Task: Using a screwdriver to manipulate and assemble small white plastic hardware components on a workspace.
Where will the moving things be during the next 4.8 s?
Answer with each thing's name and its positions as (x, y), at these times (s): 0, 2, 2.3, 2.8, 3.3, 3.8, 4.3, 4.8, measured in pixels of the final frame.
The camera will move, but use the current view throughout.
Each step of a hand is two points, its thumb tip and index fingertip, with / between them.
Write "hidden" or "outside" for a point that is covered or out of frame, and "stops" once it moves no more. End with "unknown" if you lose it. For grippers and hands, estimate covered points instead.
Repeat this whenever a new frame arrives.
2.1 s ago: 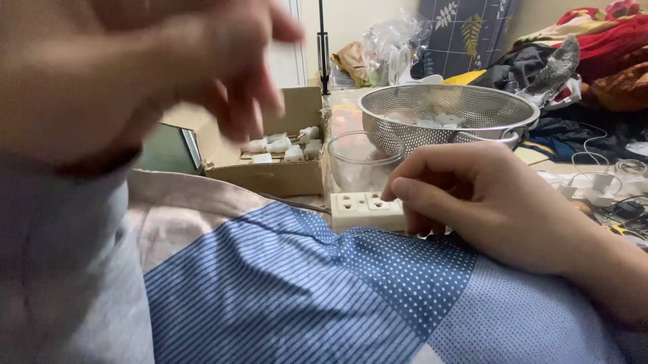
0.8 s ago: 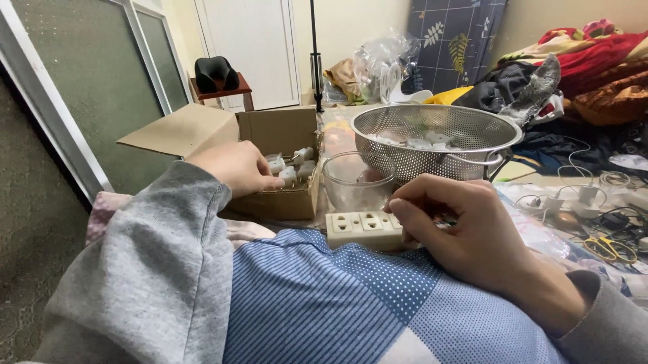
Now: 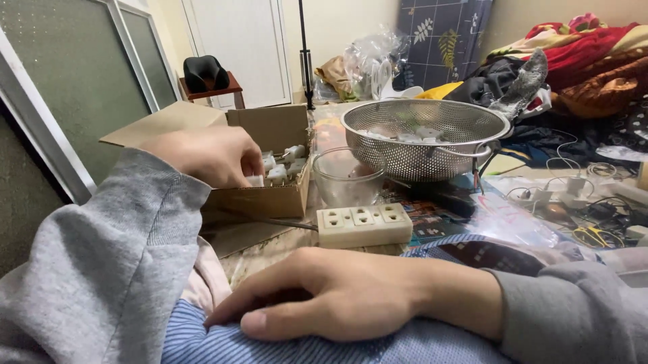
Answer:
white two-pin plug: (254, 181) (337, 282) (336, 284) (341, 283) (353, 283) (337, 261) (314, 96) (310, 143)
blue patchwork blanket: (364, 342) hidden hidden hidden (380, 318) stops
left hand: (250, 187)/(258, 179) (338, 303)/(359, 271) (337, 306)/(359, 273) (342, 305)/(363, 272) (357, 308)/(369, 273) (336, 284)/(351, 249) (326, 96)/(314, 93) (325, 146)/(309, 130)

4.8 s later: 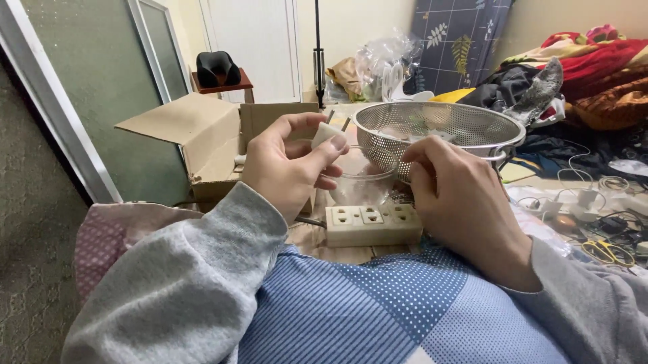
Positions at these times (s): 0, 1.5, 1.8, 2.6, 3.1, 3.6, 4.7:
black-handled screwdriver: hidden (459, 135) (442, 109) (404, 149) (399, 142) (396, 147) (396, 150)
left hand: (344, 139)/(328, 123) (336, 141)/(323, 126) (337, 145)/(322, 129) (327, 144)/(327, 124) stops
right hand: (416, 169)/(406, 163) (463, 112)/(456, 108) (475, 75)/(455, 74) (433, 127)/(430, 157) (425, 129)/(412, 151) stops

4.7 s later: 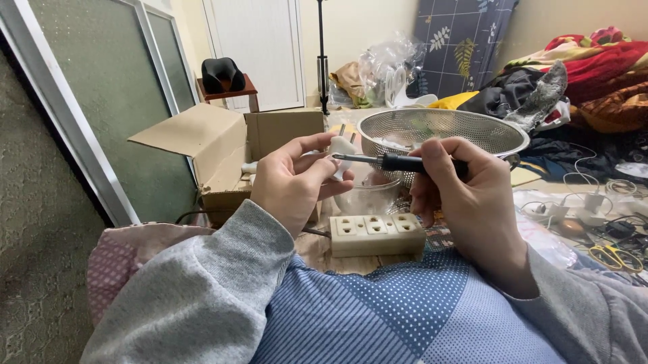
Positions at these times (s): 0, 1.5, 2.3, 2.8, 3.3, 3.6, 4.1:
white two-pin plug: (341, 156) (339, 154) (336, 145) (339, 142) (340, 133) (348, 131) (359, 144)
black-handled screwdriver: (400, 163) (407, 157) (411, 153) (406, 157) (408, 163) (413, 159) (435, 149)
left hand: (336, 158)/(339, 140) (336, 156)/(335, 138) (335, 151)/(333, 136) (333, 150)/(333, 143) (341, 149)/(339, 139) (347, 145)/(345, 137) (361, 152)/(362, 147)
right hand: (428, 143)/(414, 163) (434, 145)/(423, 159) (434, 147)/(431, 155) (429, 149)/(428, 165) (444, 144)/(433, 190) (430, 152)/(436, 192) (463, 124)/(457, 111)

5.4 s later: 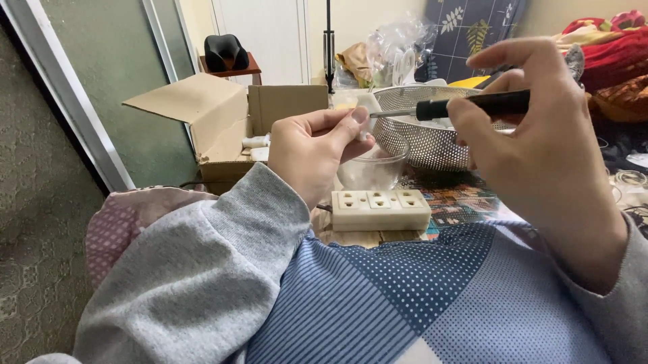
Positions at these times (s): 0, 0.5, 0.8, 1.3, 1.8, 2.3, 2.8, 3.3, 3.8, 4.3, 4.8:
white two-pin plug: (368, 109) (367, 110) (373, 118) (376, 124) (380, 139) (369, 139) (372, 137) (379, 148) (379, 143) (367, 143) (363, 179)
black-handled screwdriver: (451, 107) (446, 113) (452, 110) (448, 113) (452, 125) (455, 121) (446, 122) (446, 121) (448, 122) (479, 119) (433, 179)
left hand: (364, 115)/(367, 111) (363, 113)/(367, 113) (372, 113)/(379, 120) (376, 115)/(380, 131) (384, 136)/(380, 142) (377, 148)/(378, 128) (379, 134)/(380, 120) (391, 133)/(368, 149) (374, 133)/(369, 128) (365, 119)/(367, 117) (354, 143)/(360, 156)
right hand: (464, 96)/(478, 68) (473, 89)/(467, 79) (470, 89)/(469, 95) (463, 103)/(464, 107) (477, 112)/(469, 119) (473, 104)/(472, 112) (458, 107)/(458, 116) (456, 108)/(460, 118) (460, 106)/(464, 116) (490, 82)/(497, 96) (424, 192)/(425, 178)

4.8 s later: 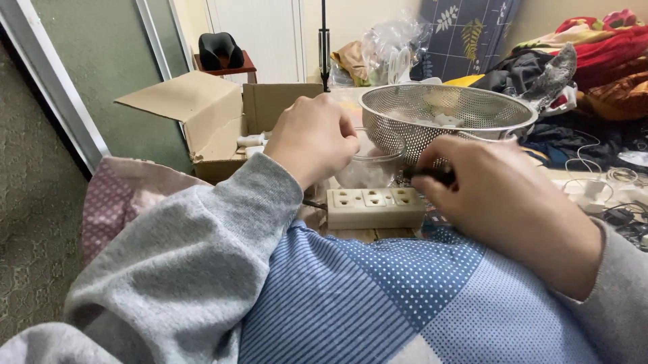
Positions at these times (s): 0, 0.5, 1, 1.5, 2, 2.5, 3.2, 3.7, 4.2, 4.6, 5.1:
black-handled screwdriver: (425, 176) (420, 182) (420, 181) (419, 182) (419, 182) (419, 183) (420, 182) (445, 136) (465, 91) (467, 103) (462, 102)
small metal plug pin: hidden hidden hidden hidden hidden hidden hidden (376, 145) (374, 115) (374, 117) (360, 96)
left hand: (348, 140)/(353, 153) (356, 160)/(361, 159) (369, 188)/(367, 158) (361, 176)/(375, 154) (363, 170)/(358, 156) (369, 182)/(371, 149) (368, 165)/(366, 152) (373, 141)/(382, 129) (378, 120)/(373, 120) (376, 121)/(375, 120) (363, 100)/(360, 96)
right hand: (416, 188)/(418, 175) (421, 196)/(415, 177) (421, 197)/(418, 178) (420, 197)/(416, 176) (422, 198)/(416, 177) (421, 198)/(417, 178) (421, 197)/(418, 179) (451, 118)/(455, 122) (512, 77)/(510, 76) (519, 95)/(517, 93) (514, 92)/(518, 95)

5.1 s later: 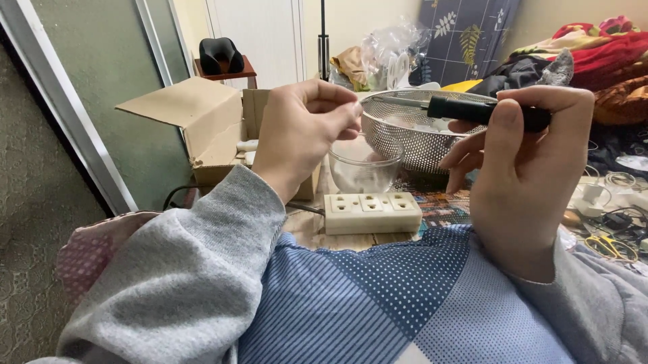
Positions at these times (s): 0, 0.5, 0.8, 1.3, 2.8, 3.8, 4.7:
black-handled screwdriver: (458, 109) (443, 118) (441, 117) (423, 125) (413, 134) (414, 134) (473, 150)
small metal plug pin: (358, 103) (335, 91) (347, 95) (345, 105) (342, 108) (341, 108) (330, 97)
left hand: (361, 107)/(358, 102) (336, 90)/(343, 89) (345, 99)/(353, 90) (348, 102)/(353, 90) (344, 103)/(347, 95) (344, 106)/(347, 98) (338, 102)/(340, 85)
right hand: (508, 100)/(512, 103) (481, 109)/(491, 111) (478, 107)/(486, 110) (459, 112)/(460, 125) (453, 116)/(430, 120) (442, 123)/(428, 123) (492, 120)/(477, 142)

